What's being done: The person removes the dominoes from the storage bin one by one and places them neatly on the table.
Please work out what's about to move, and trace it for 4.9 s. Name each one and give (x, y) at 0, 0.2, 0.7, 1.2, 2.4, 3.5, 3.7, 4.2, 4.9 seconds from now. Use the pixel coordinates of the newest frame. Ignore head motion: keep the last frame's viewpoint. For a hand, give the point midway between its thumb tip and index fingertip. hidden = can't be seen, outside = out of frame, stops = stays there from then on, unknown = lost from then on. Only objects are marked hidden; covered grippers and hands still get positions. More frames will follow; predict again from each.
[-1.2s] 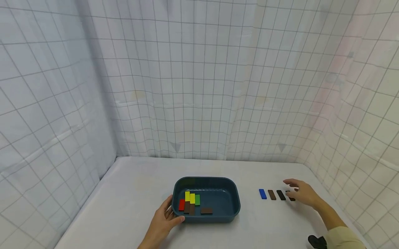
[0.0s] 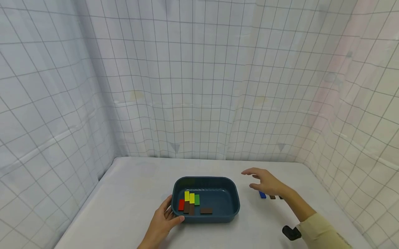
brown domino: (206, 211) (206, 211) (206, 211) (206, 211) (206, 206) (219, 190) (221, 189) (232, 187) (251, 191)
right hand: (239, 180) (229, 181) (209, 191) (199, 206) (199, 207) (209, 191) (212, 190) (223, 188) (243, 192)

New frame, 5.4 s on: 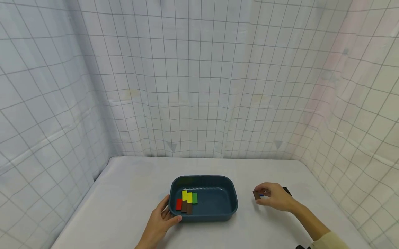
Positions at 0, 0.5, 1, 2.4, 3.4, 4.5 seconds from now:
brown domino: (256, 195) (263, 203) stops
right hand: (248, 196) (255, 205) (255, 207) (228, 188) (200, 192) (189, 198)

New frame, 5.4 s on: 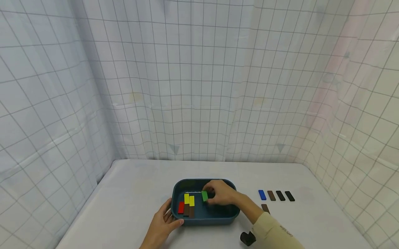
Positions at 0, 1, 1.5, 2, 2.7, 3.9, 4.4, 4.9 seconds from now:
green domino: (204, 196) (218, 192) (232, 190) (244, 192) (258, 199) (276, 210) stops
right hand: (198, 196) (212, 193) (225, 190) (237, 193) (251, 198) (270, 210) (269, 210) (263, 202)

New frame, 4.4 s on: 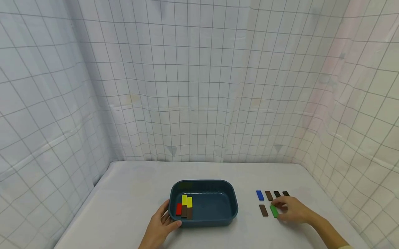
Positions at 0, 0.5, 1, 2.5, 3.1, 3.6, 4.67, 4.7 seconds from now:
yellow domino: (190, 202) (190, 202) (190, 202) (190, 202) (190, 202) (190, 202) (196, 198) (197, 198)
right hand: (267, 211) (261, 203) (252, 197) (195, 195) (186, 201) (184, 202) (190, 198) (190, 197)

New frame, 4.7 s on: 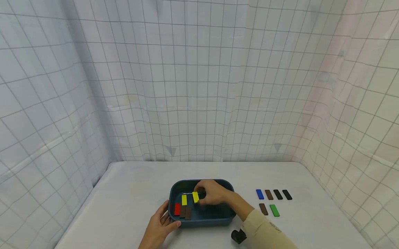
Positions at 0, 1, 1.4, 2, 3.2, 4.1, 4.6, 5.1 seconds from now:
yellow domino: (196, 197) (208, 194) (216, 192) (232, 190) (268, 196) (284, 209) stops
right hand: (190, 197) (202, 193) (210, 192) (226, 191) (261, 197) (278, 210) (278, 211) (275, 204)

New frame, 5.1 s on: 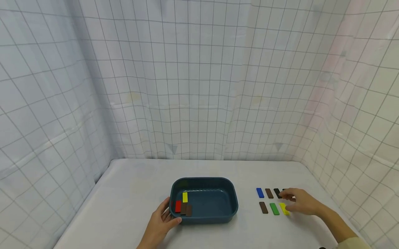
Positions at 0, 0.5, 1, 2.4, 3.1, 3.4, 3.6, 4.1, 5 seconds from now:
right hand: (275, 203) (263, 194) (251, 189) (209, 189) (187, 193) (182, 195) stops

